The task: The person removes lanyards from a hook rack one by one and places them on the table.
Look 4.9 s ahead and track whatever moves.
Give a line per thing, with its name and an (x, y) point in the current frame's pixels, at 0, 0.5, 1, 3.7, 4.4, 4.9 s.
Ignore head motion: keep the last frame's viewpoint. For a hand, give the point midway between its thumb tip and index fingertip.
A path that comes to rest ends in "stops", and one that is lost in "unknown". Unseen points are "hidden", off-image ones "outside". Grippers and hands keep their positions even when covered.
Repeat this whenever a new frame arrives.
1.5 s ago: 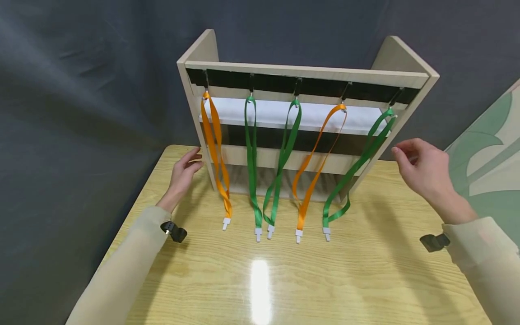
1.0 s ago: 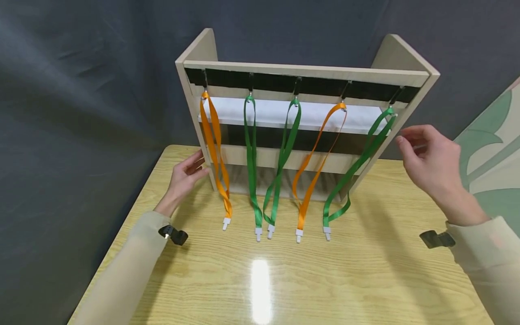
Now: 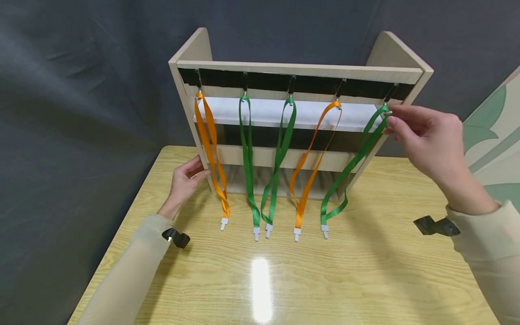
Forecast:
green lanyard with white clip: (352, 165) (353, 165) (355, 166) hidden hidden (442, 160)

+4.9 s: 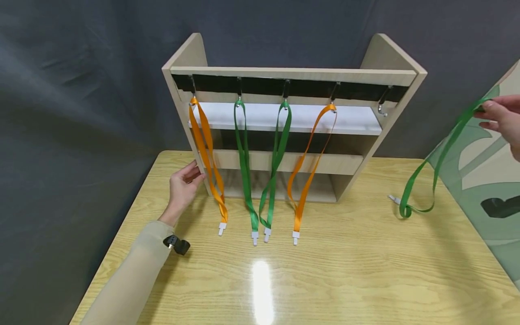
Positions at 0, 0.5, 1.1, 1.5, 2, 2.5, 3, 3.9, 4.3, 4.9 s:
green lanyard with white clip: (439, 161) (422, 170) (404, 184) (402, 185) (399, 190) (395, 191) (396, 191) (390, 204) stops
right hand: (492, 99) (462, 121) (446, 153) (435, 169) (421, 192) (410, 206) (409, 206) (371, 176) (354, 153) (341, 122)

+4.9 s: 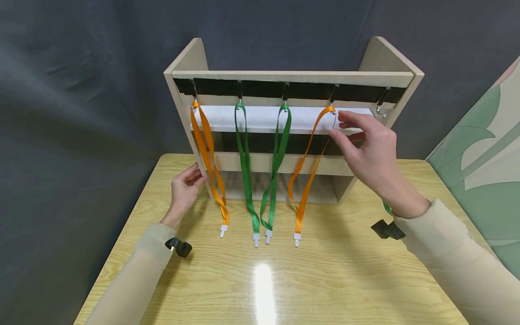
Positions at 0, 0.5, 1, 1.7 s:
orange lanyard with white clip: (309, 170) (309, 170) (309, 169) (320, 171)

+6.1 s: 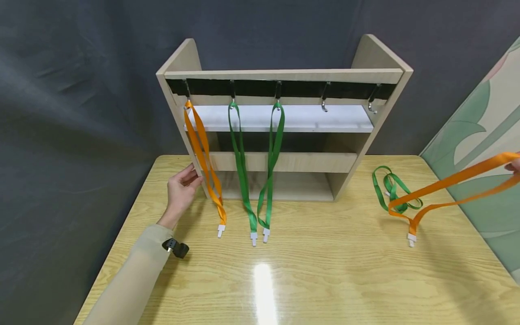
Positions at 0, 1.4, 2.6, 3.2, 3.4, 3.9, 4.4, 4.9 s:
orange lanyard with white clip: hidden hidden (410, 229) (405, 230) (404, 229) (428, 239) stops

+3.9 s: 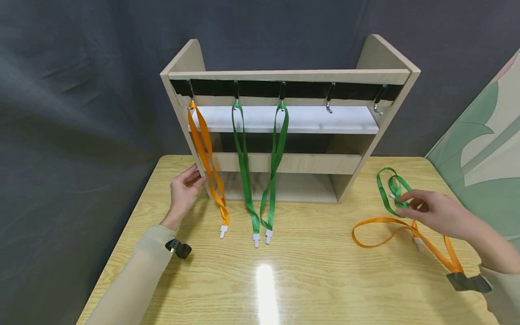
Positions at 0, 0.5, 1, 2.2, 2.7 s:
green lanyard with white clip: (275, 168) (275, 168) (275, 168) (275, 170) (290, 168)
right hand: (403, 208) (327, 156) (294, 125) (289, 111) (312, 99)

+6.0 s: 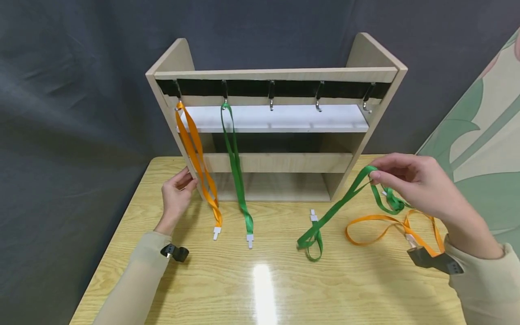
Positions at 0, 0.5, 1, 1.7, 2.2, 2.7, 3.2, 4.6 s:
green lanyard with white clip: (329, 215) (321, 225) (313, 231) (310, 237) stops
right hand: (377, 175) (363, 192) (344, 214) (331, 240) (331, 250) (337, 245) (305, 197) (228, 110)

